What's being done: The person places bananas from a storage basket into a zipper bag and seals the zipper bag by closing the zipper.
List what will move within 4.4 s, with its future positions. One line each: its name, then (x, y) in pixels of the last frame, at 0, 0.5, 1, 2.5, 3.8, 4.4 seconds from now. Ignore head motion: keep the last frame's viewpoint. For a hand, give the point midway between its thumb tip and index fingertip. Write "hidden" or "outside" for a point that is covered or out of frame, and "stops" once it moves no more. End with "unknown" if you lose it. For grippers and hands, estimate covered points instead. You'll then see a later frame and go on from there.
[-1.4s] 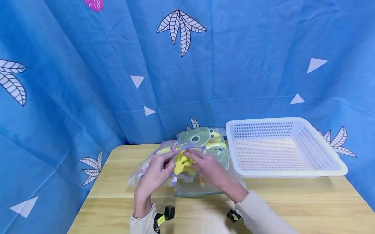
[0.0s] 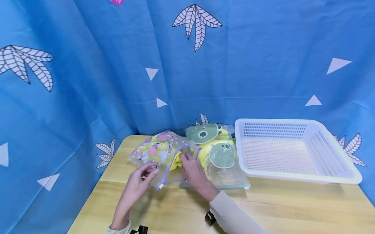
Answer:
cartoon-print bag with purple zipper: (165, 153) (162, 155) (162, 157) (162, 159) stops
bunch of yellow bananas: (172, 158) (169, 162) (162, 166) stops
left hand: (156, 169) (154, 188) (156, 188) (153, 195) (153, 197) (150, 198)
right hand: (177, 163) (174, 167) (172, 181) (157, 196) (159, 195) (160, 193)

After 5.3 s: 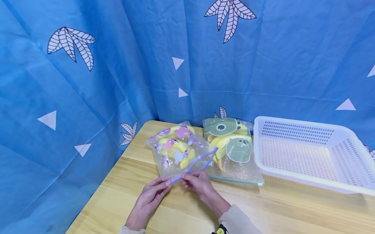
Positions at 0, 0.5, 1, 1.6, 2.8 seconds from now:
left hand: (165, 182) (157, 178) (168, 174) (168, 169) (161, 163)
right hand: (179, 177) (188, 171) (185, 174) (183, 174) (198, 174)

